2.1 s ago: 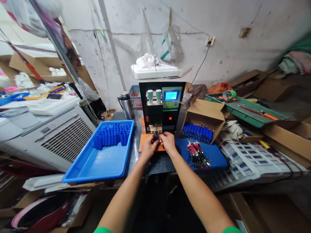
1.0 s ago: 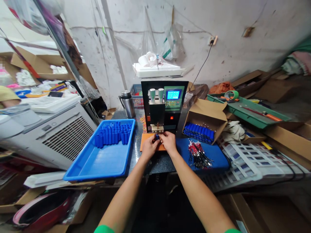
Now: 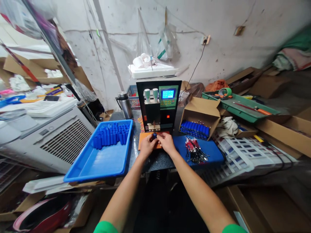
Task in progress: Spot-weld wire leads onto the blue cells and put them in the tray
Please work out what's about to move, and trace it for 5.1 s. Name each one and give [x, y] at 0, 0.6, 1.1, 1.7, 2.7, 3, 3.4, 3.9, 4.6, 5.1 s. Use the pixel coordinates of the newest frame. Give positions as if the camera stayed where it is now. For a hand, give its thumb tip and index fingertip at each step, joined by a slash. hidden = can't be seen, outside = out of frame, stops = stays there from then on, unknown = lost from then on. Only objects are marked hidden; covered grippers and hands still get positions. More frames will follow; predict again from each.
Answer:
blue cylindrical cell: [155, 136] [166, 134] [209, 126] [209, 126] hidden hidden hidden hidden hidden hidden
red and black wire lead: hidden hidden hidden hidden hidden [195, 134] [196, 131] [190, 132] [176, 133] [161, 142]
left hand: [158, 138]/[157, 136] [159, 136]/[157, 132] [159, 137]/[158, 136] [160, 137]/[159, 136] [160, 137]/[160, 136] [160, 137]/[160, 137] [160, 137]/[160, 137] [160, 137]/[160, 137] [174, 140]/[173, 139] [163, 143]/[163, 147]
right hand: [157, 135]/[157, 137] [169, 132]/[167, 134] [210, 130]/[208, 124] [209, 129]/[211, 124] [200, 134]/[197, 135] [195, 132]/[195, 135] [197, 129]/[196, 131] unknown

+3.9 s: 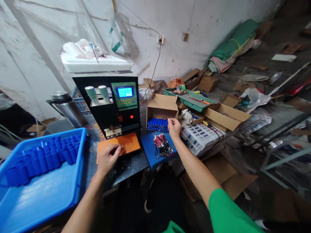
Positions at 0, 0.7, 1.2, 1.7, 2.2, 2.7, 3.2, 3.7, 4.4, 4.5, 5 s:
blue cylindrical cell: hidden hidden hidden hidden hidden hidden hidden hidden [74, 164] [74, 164] [87, 148]
red and black wire lead: [154, 133] [138, 139] [122, 154] [120, 157] [124, 153] [123, 154] [123, 152] [122, 152] [122, 152] [122, 151] [123, 149]
left hand: [121, 147]/[122, 147] [137, 148]/[137, 146] [124, 155]/[125, 159] [109, 163]/[111, 161] [74, 168]/[69, 158] [79, 168]/[69, 167] [78, 163]/[78, 163] [80, 158]/[81, 161] [81, 158]/[81, 162] [80, 158]/[80, 162] [96, 143]/[96, 143]

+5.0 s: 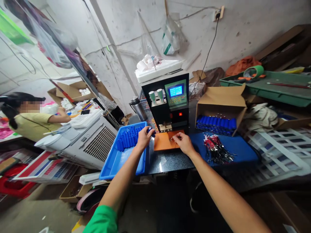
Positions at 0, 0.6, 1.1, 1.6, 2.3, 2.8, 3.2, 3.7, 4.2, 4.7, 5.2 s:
blue cylindrical cell: [148, 131] hidden hidden hidden [141, 137] [155, 138] [155, 141] [164, 139] [169, 139] [168, 135] [167, 134]
red and black wire lead: [172, 138] [172, 137] [172, 136] [172, 136] [172, 138] [172, 138] [172, 138] [174, 137] [177, 136] [172, 133] [171, 131]
left hand: [154, 129]/[153, 129] [161, 134]/[161, 131] [160, 134]/[160, 131] [159, 134]/[159, 130] [139, 125]/[143, 127] [160, 135]/[158, 135] [161, 139]/[157, 136] [168, 140]/[167, 137] [172, 140]/[172, 138] [171, 137]/[171, 134] [171, 136]/[171, 132]
right hand: [173, 136]/[175, 138] [174, 135]/[174, 138] [174, 135]/[174, 137] [173, 135]/[174, 138] [173, 135]/[174, 138] [174, 135]/[175, 139] [174, 135]/[175, 138] [174, 134]/[176, 137] [175, 134]/[177, 136] [172, 131]/[173, 133] [171, 130]/[171, 132]

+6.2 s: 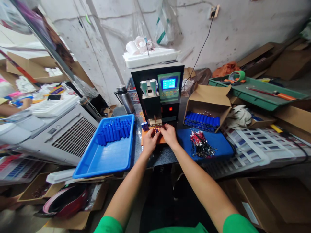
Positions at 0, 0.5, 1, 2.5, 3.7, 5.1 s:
blue cylindrical cell: [156, 131] [153, 138] [154, 141] [158, 137] [157, 132] [153, 130]
red and black wire lead: [160, 128] [158, 139] [160, 142] [163, 137] [158, 138] [163, 130]
left hand: [159, 132]/[159, 129] [157, 141]/[157, 136] [159, 144]/[158, 139] [152, 139]/[153, 135] [157, 138]/[156, 140] [157, 132]/[156, 131]
right hand: [159, 126]/[158, 128] [158, 139]/[160, 138] [159, 143]/[161, 143] [161, 136]/[165, 139] [159, 136]/[160, 136] [164, 128]/[165, 130]

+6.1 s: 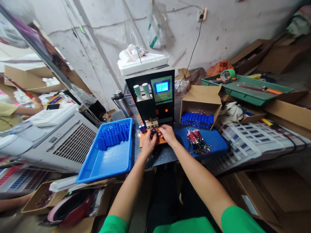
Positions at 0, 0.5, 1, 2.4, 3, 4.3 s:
blue cylindrical cell: [153, 133] [153, 132] [153, 132] [179, 122] [207, 116] hidden

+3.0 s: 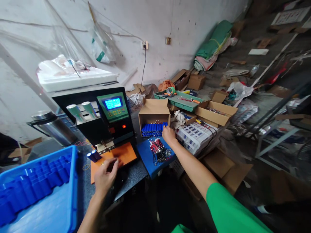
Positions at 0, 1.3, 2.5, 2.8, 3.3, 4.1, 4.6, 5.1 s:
blue cylindrical cell: [92, 157] [92, 157] [92, 157] [92, 157] [92, 157] [90, 171] [110, 161] [111, 162]
red and black wire lead: hidden [159, 127] [124, 165] [124, 170] [121, 174] [130, 163] [121, 154] [116, 155]
left hand: [118, 161]/[117, 160] [118, 162]/[118, 160] [121, 175]/[120, 171] [123, 176]/[122, 173] [120, 175]/[122, 177] [100, 166]/[98, 163] [118, 159]/[118, 157] [117, 160]/[117, 155]
right hand: [165, 130]/[164, 126] [159, 128]/[159, 130] [125, 162]/[127, 162] [123, 163]/[126, 164] [119, 172]/[121, 173] [129, 162]/[131, 163] [120, 154]/[121, 155] [115, 154]/[116, 156]

